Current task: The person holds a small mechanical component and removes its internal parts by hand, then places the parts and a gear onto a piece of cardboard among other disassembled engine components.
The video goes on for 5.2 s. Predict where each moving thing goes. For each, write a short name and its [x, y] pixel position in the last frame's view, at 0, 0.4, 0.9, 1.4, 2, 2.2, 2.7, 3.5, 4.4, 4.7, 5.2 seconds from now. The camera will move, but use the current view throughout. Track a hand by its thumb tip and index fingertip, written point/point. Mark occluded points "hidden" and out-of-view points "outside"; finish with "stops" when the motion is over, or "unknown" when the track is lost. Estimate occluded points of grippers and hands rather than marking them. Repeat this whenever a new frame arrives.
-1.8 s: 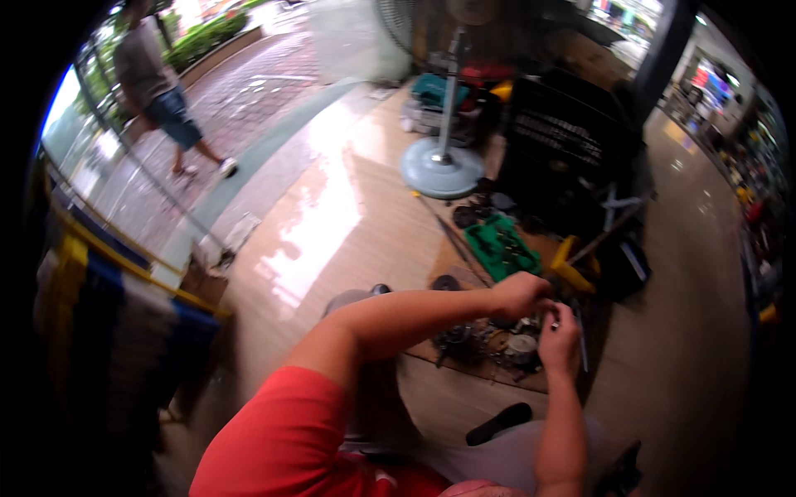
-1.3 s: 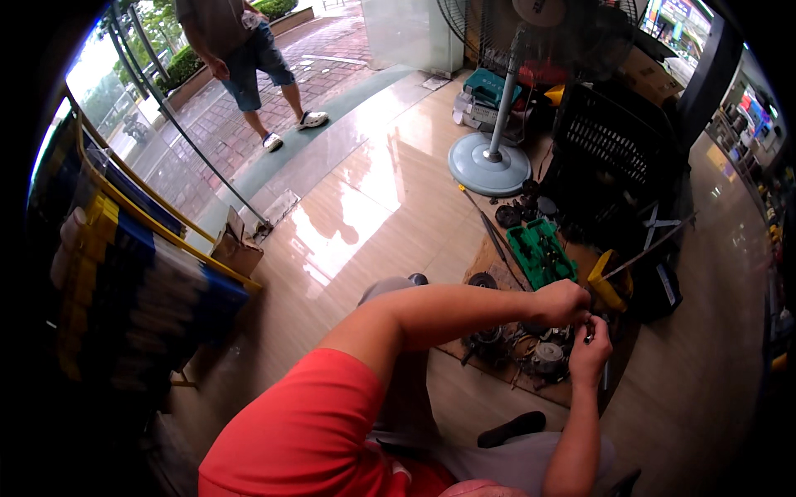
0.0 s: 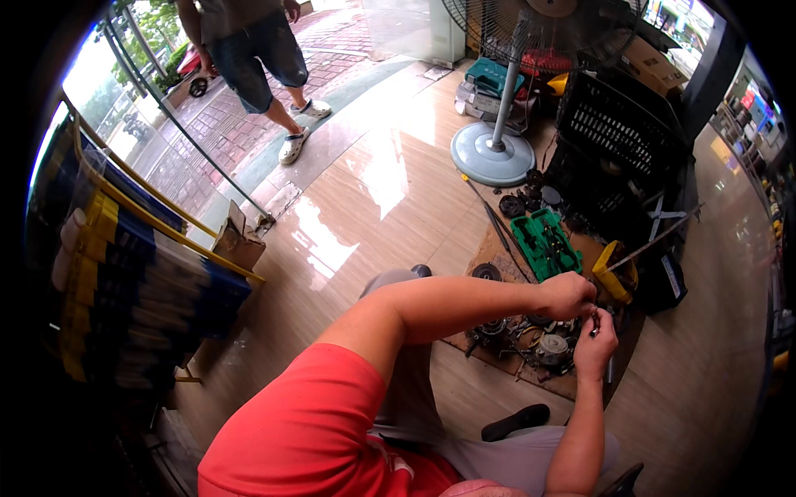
small metal socket wrench: [595, 326] [593, 325] [589, 327] [579, 306] [582, 318] [556, 332] [514, 353] [516, 350] [539, 363] [548, 349] [532, 330]
left hand: [590, 312]/[585, 306] [588, 309]/[587, 303] [589, 307]/[584, 303] [576, 288]/[569, 290] [584, 275]/[582, 266] [553, 298]/[559, 281] [547, 294]/[557, 276] [529, 275]/[539, 257] [542, 277]/[553, 258] [551, 283]/[564, 263] [534, 278]/[543, 259]
right hand: [591, 318]/[595, 308] [588, 317]/[594, 309] [585, 318]/[593, 311] [575, 306]/[585, 307] [585, 323]/[587, 321] [555, 337]/[560, 336] [511, 356]/[518, 356] [513, 347]/[517, 352] [540, 356]/[541, 357] [548, 342]/[543, 339] [535, 325]/[535, 333]

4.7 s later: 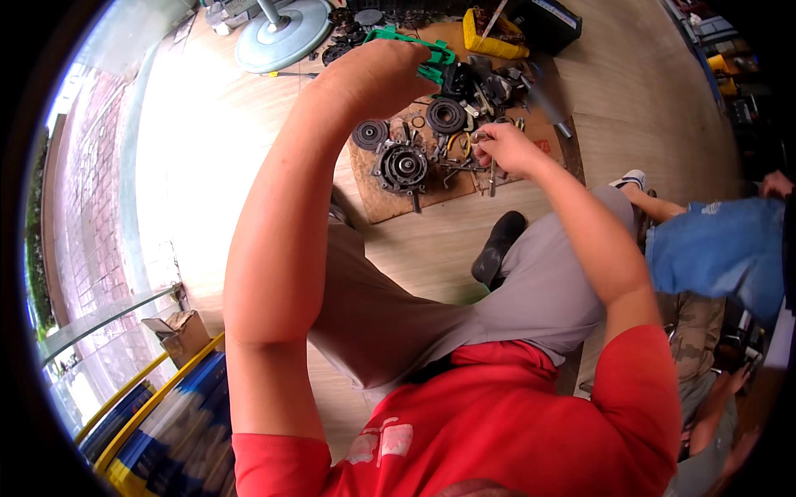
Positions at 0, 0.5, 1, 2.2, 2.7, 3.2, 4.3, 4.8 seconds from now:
small metal socket wrench: [486, 152] [454, 146] [446, 150] [447, 148] [444, 148] [436, 150] [425, 147] [426, 145]
left hand: [431, 88]/[427, 58] [407, 99]/[401, 73] [406, 96]/[401, 70] [407, 100]/[403, 74] [406, 102]/[403, 77] [402, 108]/[397, 82] [386, 210]/[384, 192] [380, 207]/[384, 187]
right hand: [480, 145]/[472, 146] [453, 139]/[460, 146] [442, 143]/[454, 149] [439, 145]/[443, 152] [439, 152]/[450, 153] [434, 154]/[443, 152] [424, 156]/[431, 154] [429, 158]/[427, 158]

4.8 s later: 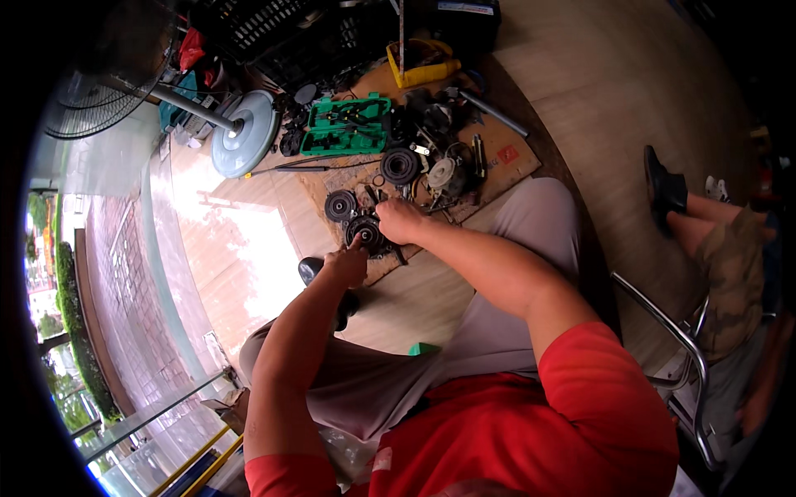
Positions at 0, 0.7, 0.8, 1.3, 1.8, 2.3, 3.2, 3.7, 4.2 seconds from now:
small metal socket wrench: [378, 209] [368, 221] [368, 218] [372, 219] [373, 216] [400, 209] [395, 214] [386, 210] [383, 217]
left hand: [361, 275]/[362, 254] [365, 277]/[363, 260] [366, 276]/[364, 258] [364, 278]/[365, 255] [367, 275]/[366, 257] [387, 266]/[380, 246] [375, 271]/[378, 253] [381, 263]/[370, 256] [375, 268]/[373, 258]
right hand: [384, 220]/[385, 219] [364, 226]/[379, 227] [363, 220]/[379, 226] [370, 223]/[376, 226] [388, 224]/[380, 227] [402, 211]/[394, 194] [408, 213]/[403, 213] [381, 201]/[382, 206] [386, 195]/[380, 206]

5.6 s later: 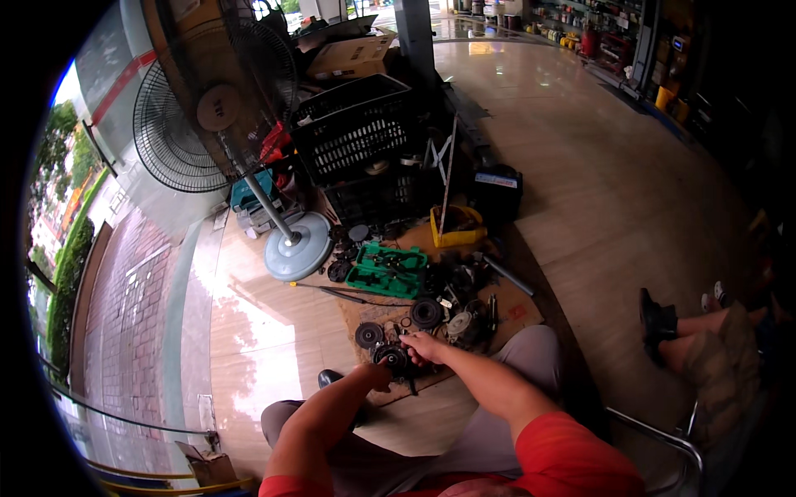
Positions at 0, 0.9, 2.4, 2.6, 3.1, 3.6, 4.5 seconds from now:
left hand: [389, 392]/[377, 386] [391, 393]/[383, 384] [394, 394]/[393, 381] stops
right hand: [399, 336]/[403, 346] [408, 342]/[417, 339] [417, 348]/[416, 347] [416, 349]/[418, 346] [401, 338]/[414, 345] [407, 344]/[413, 344] [427, 350]/[419, 350]

